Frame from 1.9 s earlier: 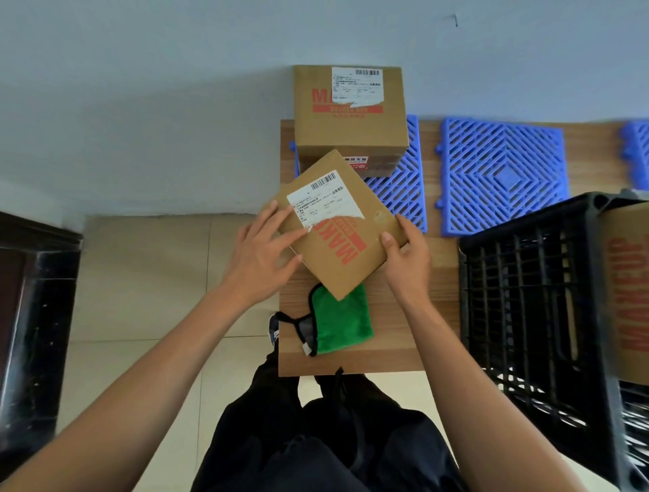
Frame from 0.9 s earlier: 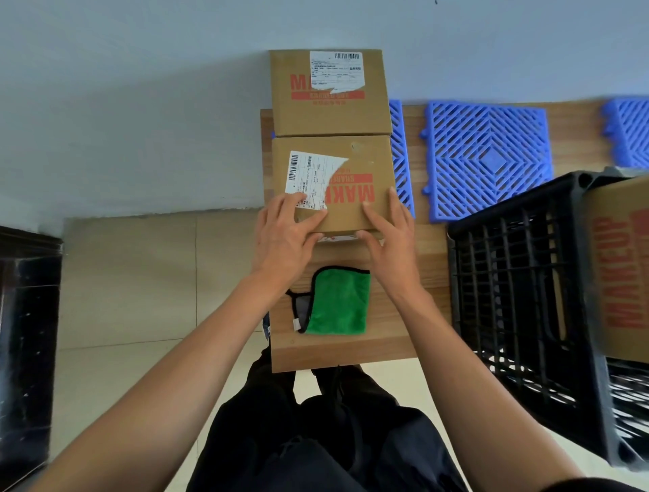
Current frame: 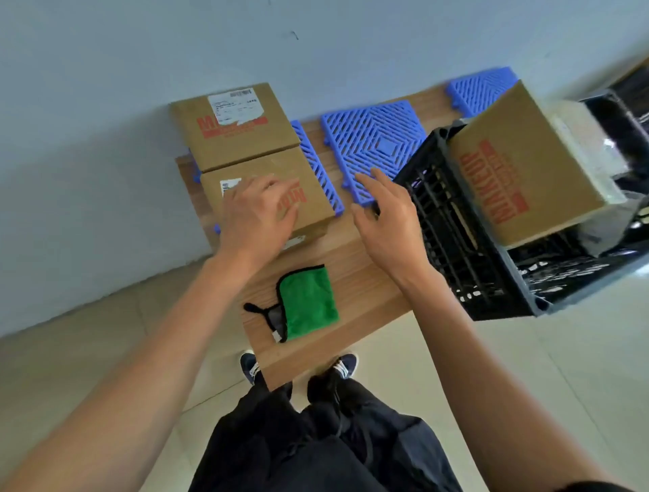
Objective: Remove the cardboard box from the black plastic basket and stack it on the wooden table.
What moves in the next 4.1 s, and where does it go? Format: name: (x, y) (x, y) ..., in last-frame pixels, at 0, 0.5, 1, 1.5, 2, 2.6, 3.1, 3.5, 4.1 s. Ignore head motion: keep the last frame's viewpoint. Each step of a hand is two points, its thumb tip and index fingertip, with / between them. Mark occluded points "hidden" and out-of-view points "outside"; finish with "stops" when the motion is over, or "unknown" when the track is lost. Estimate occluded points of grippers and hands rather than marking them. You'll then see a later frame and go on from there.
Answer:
cardboard box with label residue: (527, 167) (527, 167) (527, 167) (529, 175) (511, 168) (575, 167) outside (645, 156) outside
left hand: (294, 205)/(292, 181) (486, 210)/(487, 175) (605, 280)/(606, 237) (604, 204)/(578, 154) (593, 168)/(566, 130) outside outside outside outside
right hand: (356, 208)/(360, 178) (562, 223)/(574, 180) outside (638, 218)/(642, 192) (611, 184)/(588, 184) outside outside outside outside

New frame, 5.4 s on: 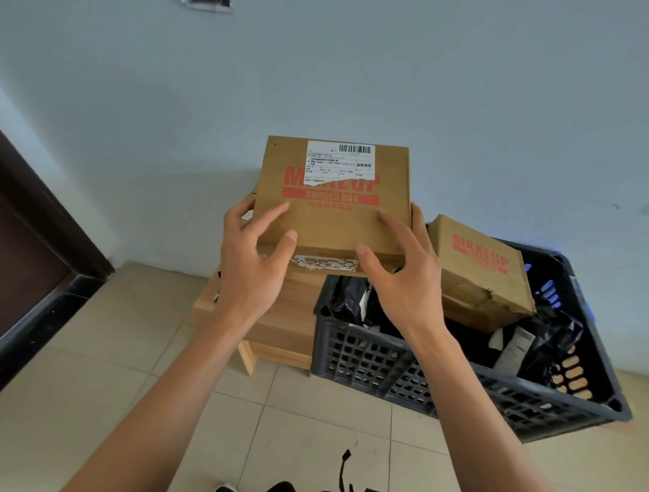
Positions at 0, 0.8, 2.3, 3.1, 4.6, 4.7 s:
cardboard box with label residue: (333, 203) (174, 191) (275, 153) (284, 158) (288, 168) (288, 168)
left hand: (290, 230)/(287, 201) (142, 229)/(131, 193) (255, 164)/(257, 151) (266, 163)/(269, 152) (346, 244)/(362, 236) (357, 252)/(373, 244)
right hand: (359, 245)/(378, 209) (186, 226)/(208, 190) (274, 162)/(295, 151) (291, 164)/(301, 159) (384, 279)/(402, 264) (399, 291)/(418, 276)

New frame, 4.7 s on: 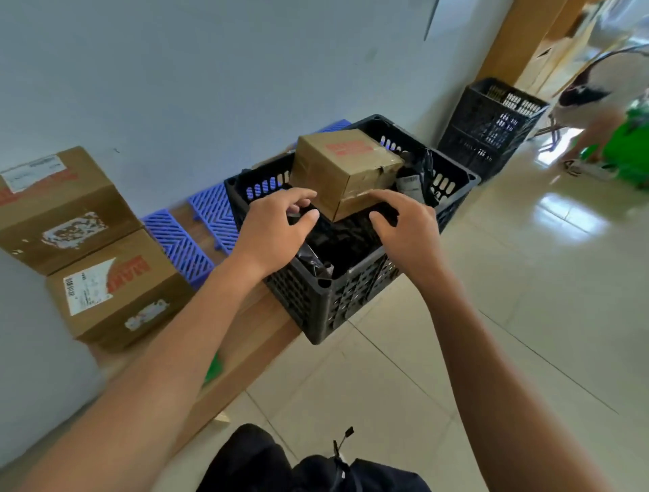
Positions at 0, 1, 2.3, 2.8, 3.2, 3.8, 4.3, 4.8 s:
cardboard box with large label: (345, 172) (343, 175) (344, 166) (364, 159) (383, 169) (378, 161) (377, 145) (357, 126)
left hand: (316, 211)/(316, 194) (332, 168)/(312, 152) (335, 161)/(339, 173) (379, 188)/(332, 184) (412, 200)/(415, 184) (395, 220)/(377, 189) (372, 204)/(359, 171) (422, 126)/(365, 125)
right hand: (374, 211)/(372, 189) (389, 161)/(381, 144) (407, 114)/(392, 119) (454, 155)/(450, 115) (476, 172)/(476, 133) (496, 142)/(464, 118) (493, 116)/(477, 68) (453, 121)/(440, 107)

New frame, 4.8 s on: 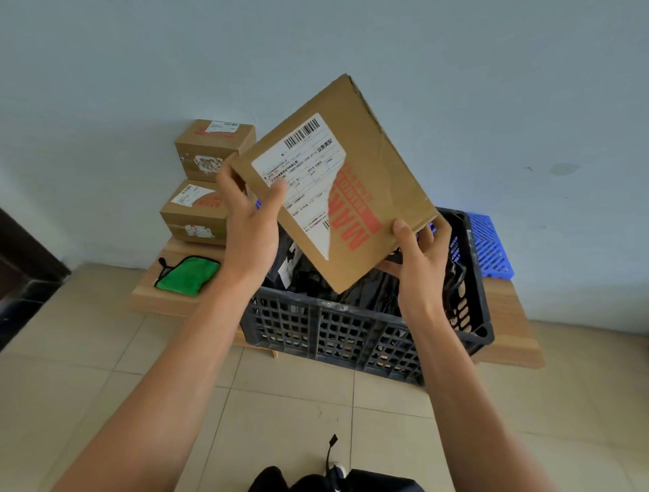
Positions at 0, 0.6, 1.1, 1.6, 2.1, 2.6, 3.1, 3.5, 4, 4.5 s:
cardboard box with large label: (335, 183) (336, 197) (266, 174) (94, 169) (125, 185) (167, 176) (179, 181) (174, 179) (183, 177) (199, 173)
left hand: (287, 184)/(248, 157) (298, 193)/(276, 158) (221, 193)/(191, 160) (26, 187)/outside (82, 197)/(62, 175) (144, 184)/(129, 161) (160, 187)/(152, 171) (157, 185)/(146, 172) (151, 170)/(156, 165) (159, 187)/(165, 167)
right hand: (397, 223)/(419, 210) (377, 217)/(397, 187) (293, 206)/(305, 166) (116, 190)/(123, 149) (133, 193)/(143, 159) (169, 169)/(186, 154) (179, 168)/(198, 160) (166, 170)/(185, 163) (168, 199)/(173, 175) (218, 192)/(203, 172)

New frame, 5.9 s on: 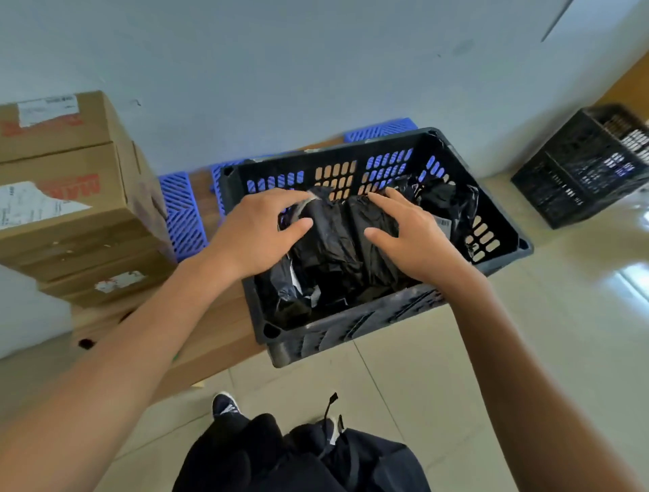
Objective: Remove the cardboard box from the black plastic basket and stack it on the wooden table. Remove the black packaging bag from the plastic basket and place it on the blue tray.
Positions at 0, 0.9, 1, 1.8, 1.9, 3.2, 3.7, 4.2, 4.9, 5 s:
small black packaging bag: (327, 243) (327, 243) (327, 243) (313, 219) (310, 211) (326, 134) (288, 82) (233, 78) (229, 158) (230, 165)
left hand: (308, 218)/(310, 193) (311, 221)/(306, 210) (311, 222)/(305, 212) (323, 219)/(312, 213) (328, 210)/(307, 196) (328, 176)/(320, 131) (293, 118)/(273, 75) (224, 109)/(205, 75) (224, 181)/(221, 160) (227, 188)/(223, 168)
right hand: (367, 227)/(370, 189) (349, 219)/(341, 204) (347, 221)/(339, 209) (346, 217)/(322, 210) (345, 213)/(319, 201) (362, 163)/(354, 125) (324, 111)/(314, 81) (260, 97)/(253, 72) (256, 167)/(242, 152) (258, 173)/(245, 162)

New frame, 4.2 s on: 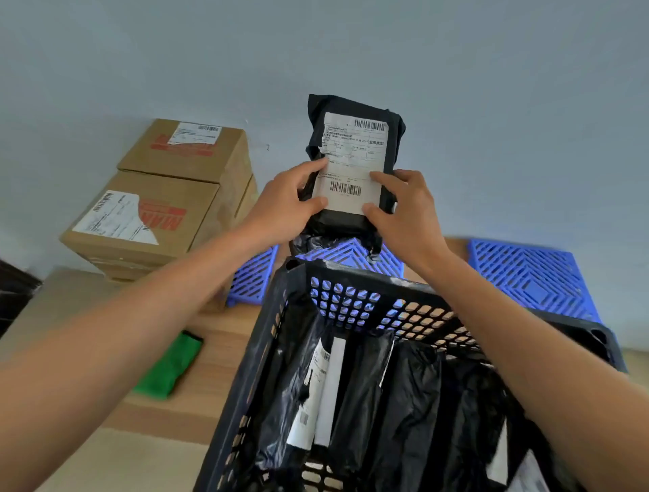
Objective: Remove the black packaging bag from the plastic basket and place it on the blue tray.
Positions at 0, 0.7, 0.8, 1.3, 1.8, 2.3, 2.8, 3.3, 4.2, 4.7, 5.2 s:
small black packaging bag: (352, 170) (324, 225) (322, 231) (322, 244) (324, 241) (331, 235) (331, 235) (331, 235) (331, 235) (331, 235) hidden
black packaging bag with torn label: (297, 391) (297, 391) (297, 391) (297, 391) (297, 391) (297, 391) (297, 391) (293, 360) (301, 366) (322, 359) (364, 320)
left hand: (324, 202)/(323, 160) (307, 248)/(315, 225) (306, 255)/(314, 232) (306, 262)/(317, 243) (309, 255)/(318, 242) (306, 213)/(314, 210) (357, 313)/(366, 298) (317, 397)/(306, 355) (320, 408)/(316, 352) (320, 420)/(328, 360) (362, 409)/(389, 351)
right hand: (369, 204)/(376, 173) (344, 249)/(340, 225) (344, 255)/(339, 234) (352, 261)/(339, 244) (361, 254)/(339, 242) (350, 229)/(337, 218) (402, 331)/(383, 312) (373, 395)/(355, 375) (389, 411)/(372, 379) (351, 449)/(368, 361) (394, 449)/(417, 357)

